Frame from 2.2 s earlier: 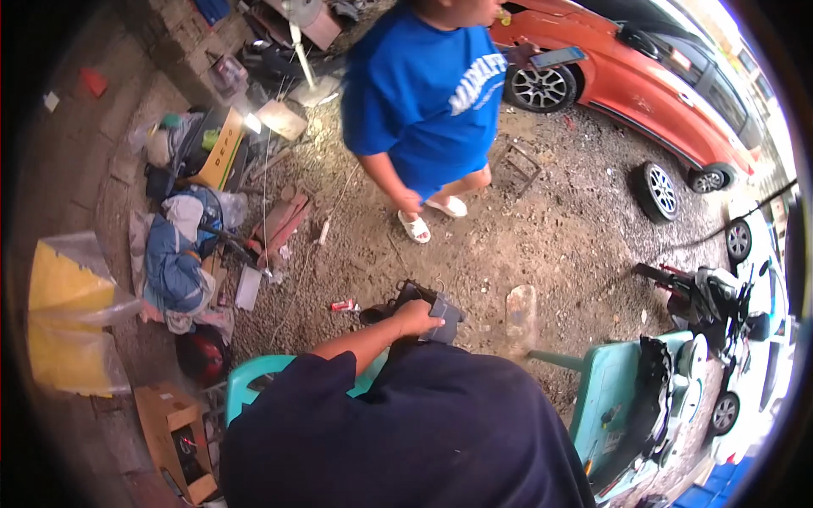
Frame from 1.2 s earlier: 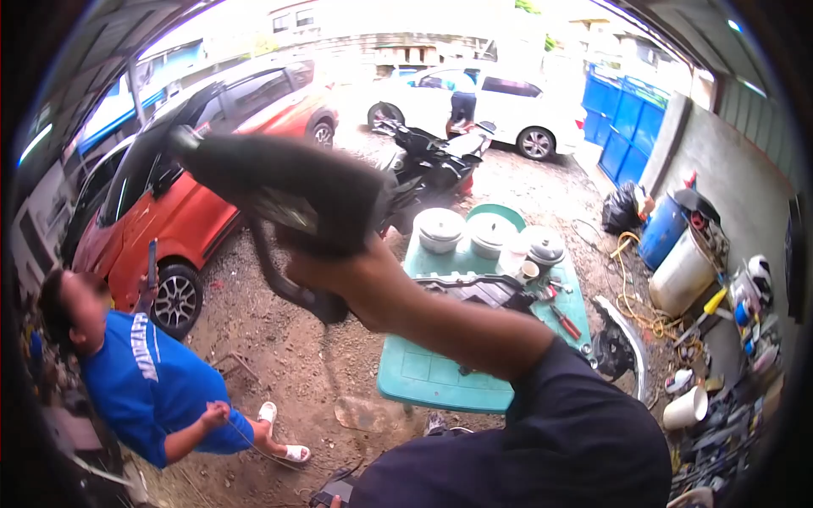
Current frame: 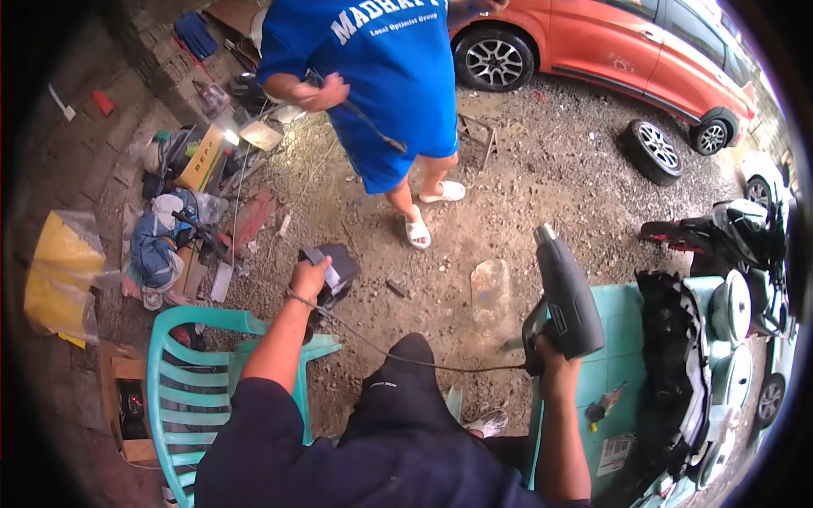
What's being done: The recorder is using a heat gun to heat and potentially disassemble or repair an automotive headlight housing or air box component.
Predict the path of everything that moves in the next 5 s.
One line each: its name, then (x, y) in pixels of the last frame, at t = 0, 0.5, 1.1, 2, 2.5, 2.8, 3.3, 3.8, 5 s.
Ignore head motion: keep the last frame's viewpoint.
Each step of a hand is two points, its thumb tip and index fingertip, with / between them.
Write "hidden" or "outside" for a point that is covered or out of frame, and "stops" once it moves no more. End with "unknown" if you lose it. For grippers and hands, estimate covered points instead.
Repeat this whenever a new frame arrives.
black heat gun: (567, 302) (535, 329) (512, 414) (469, 435) (464, 437) (468, 426) (446, 432) (444, 428) (488, 420)
black plastic air box: (330, 272) (330, 294) (354, 369) (360, 340) (367, 352) (377, 355) (388, 360) (381, 348) (381, 372)
left hand: (331, 258)/(329, 263) (316, 269)/(317, 272) (297, 347)/(319, 334) (310, 297)/(321, 301) (324, 315)/(316, 293) (338, 320)/(345, 311) (386, 349)/(391, 309) (376, 334)/(375, 305) (350, 379)/(367, 309)
right hand: (540, 340)/(546, 328) (502, 360)/(524, 335) (486, 439)/(505, 422) (469, 462)/(486, 432) (466, 465)/(478, 439) (466, 455)/(476, 434) (455, 454)/(461, 436) (455, 450)/(460, 433) (477, 446)/(495, 425)

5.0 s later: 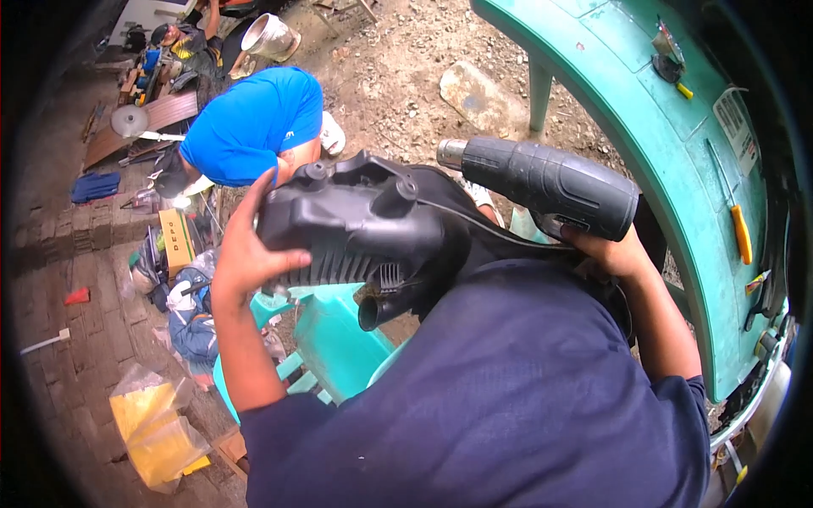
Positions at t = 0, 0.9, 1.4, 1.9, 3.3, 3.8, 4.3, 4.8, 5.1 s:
black heat gun: (549, 187) (540, 153) (538, 141) (533, 179) (533, 210) (527, 244) (527, 250) (509, 276) (506, 272)
black plastic air box: (349, 226) (320, 237) (323, 276) (337, 294) (343, 306) (334, 307) (324, 298) (326, 290) (326, 299)
left hand: (314, 262)/(273, 171) (306, 294)/(245, 232) (305, 333)/(240, 270) (325, 346)/(255, 290) (281, 349)/(270, 305) (272, 322)/(265, 298) (254, 308)/(258, 289) stops
right hand: (565, 235)/(564, 190) (561, 206)/(554, 154) (565, 200)/(556, 157) (558, 244)/(550, 200) (554, 267)/(545, 229) (562, 291)/(546, 265) (564, 291)/(543, 265) (543, 302)/(529, 271) (543, 294)/(530, 266)

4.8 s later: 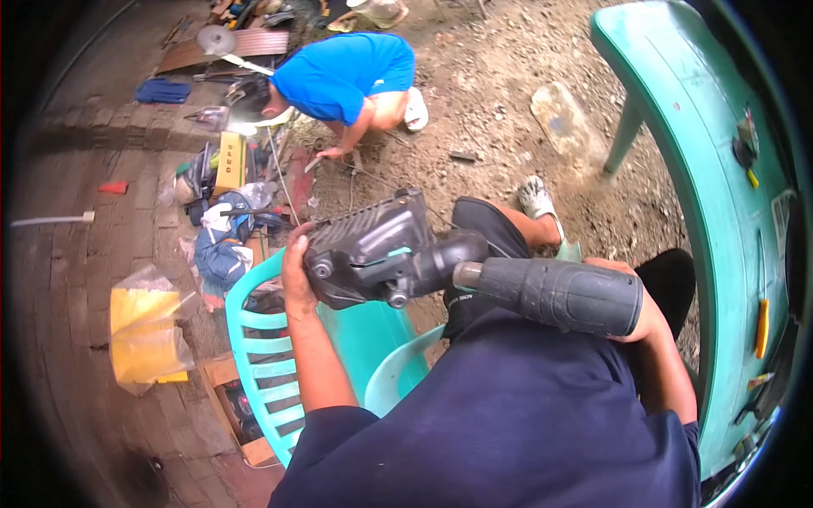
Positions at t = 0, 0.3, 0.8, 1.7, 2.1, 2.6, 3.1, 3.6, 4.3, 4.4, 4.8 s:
black heat gun: (556, 292) (555, 287) (560, 284) (565, 276) (613, 202) (626, 190) (653, 173) (631, 198) (618, 187) (603, 191) (564, 213)
black plastic air box: (375, 251) (373, 259) (376, 259) (377, 261) (371, 290) (273, 324) (290, 332) (339, 340) (360, 327) stops
left hand: (302, 241)/(312, 225) (304, 244)/(311, 229) (304, 247)/(312, 231) (305, 250)/(309, 231) (272, 285)/(273, 269) (184, 342)/(182, 326) (200, 334)/(186, 312) (255, 328)/(245, 297) (288, 304)/(285, 279) (290, 301)/(288, 278) (293, 293)/(292, 276)
right hand: (579, 325)/(575, 294) (582, 318)/(578, 288) (585, 314)/(586, 285) (591, 316)/(579, 273) (619, 272)/(622, 229) (631, 262)/(630, 214) (640, 239)/(657, 192) (640, 257)/(642, 215) (628, 244)/(633, 200) (620, 253)/(622, 205) (584, 262)/(576, 212)

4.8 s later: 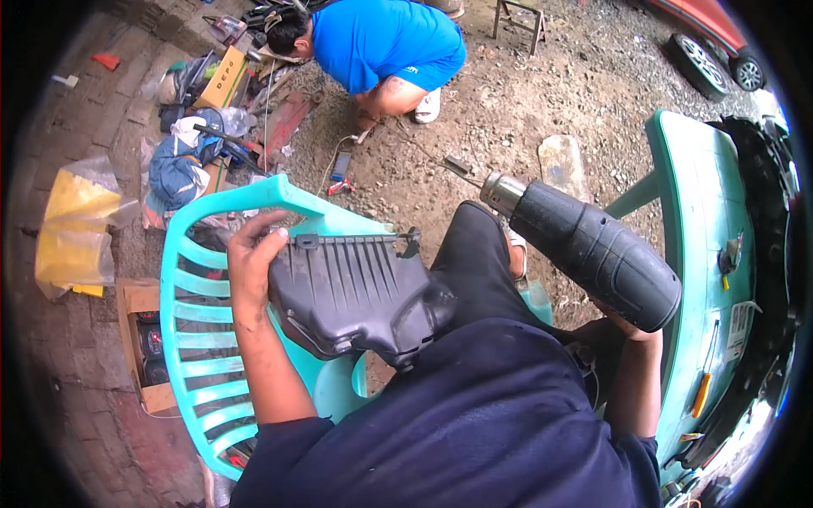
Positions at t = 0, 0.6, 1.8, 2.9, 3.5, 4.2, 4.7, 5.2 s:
black heat gun: (591, 254) (554, 286) (540, 295) (567, 284) (580, 325) (543, 318) (539, 302) (538, 302)
black plastic air box: (353, 296) (353, 291) (352, 272) stops
left hand: (282, 234)/(285, 214) (282, 228)/(287, 212) (286, 202)/(292, 194) (300, 186)/(304, 178) (287, 197)/(293, 190) (290, 194)/(294, 187) stops
right hand: (593, 300)/(603, 257) (570, 319)/(571, 290) (570, 328)/(564, 297) (599, 319)/(590, 280) (611, 351)/(610, 326) (580, 348)/(572, 317) (577, 335)/(570, 304) (574, 332)/(572, 303)

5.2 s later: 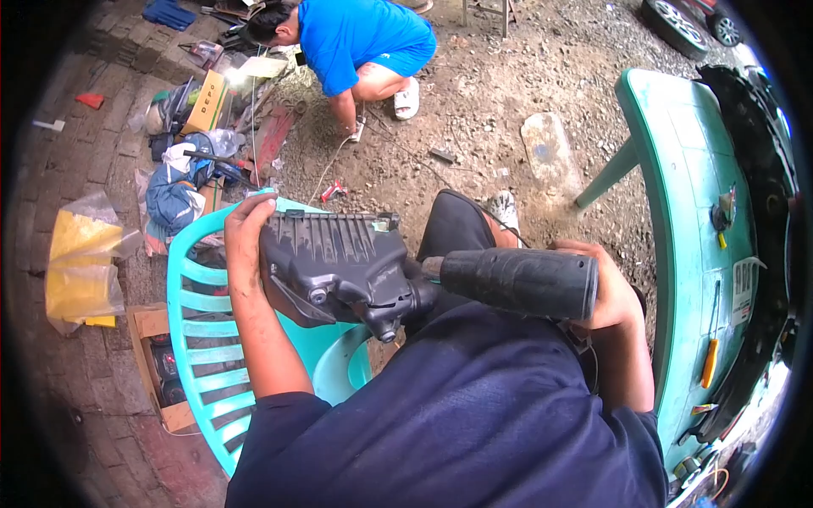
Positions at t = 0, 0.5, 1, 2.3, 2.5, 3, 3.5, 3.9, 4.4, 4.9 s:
black heat gun: (514, 282) (519, 283) (511, 289) (754, 163) (772, 200) (785, 204) (751, 145) (622, 128) (544, 178) (539, 179)
right hand: (556, 309)/(551, 280) (560, 314)/(549, 280) (551, 321)/(536, 285) (716, 188)/(717, 149) (736, 193)/(736, 159) (759, 202)/(753, 165) (715, 173)/(713, 140) (601, 188)/(614, 154) (546, 229)/(556, 188) (544, 228)/(549, 194)

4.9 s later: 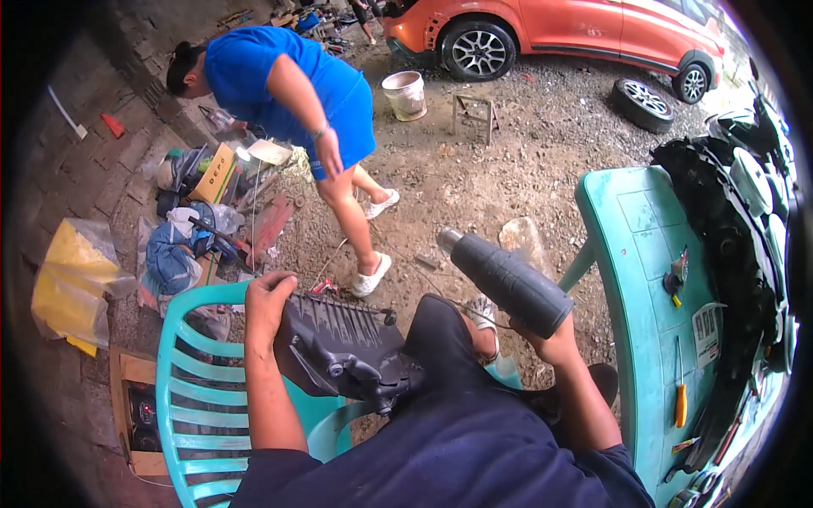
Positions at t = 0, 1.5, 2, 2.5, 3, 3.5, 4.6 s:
black heat gun: (509, 283) (516, 285) (515, 284) (518, 288) (514, 295) (510, 295) (487, 386)
right hand: (513, 321)/(517, 295) (518, 328)/(526, 286) (517, 322)/(525, 287) (519, 326)/(528, 294) (517, 333)/(523, 300) (515, 333)/(520, 301) (526, 402)/(518, 378)

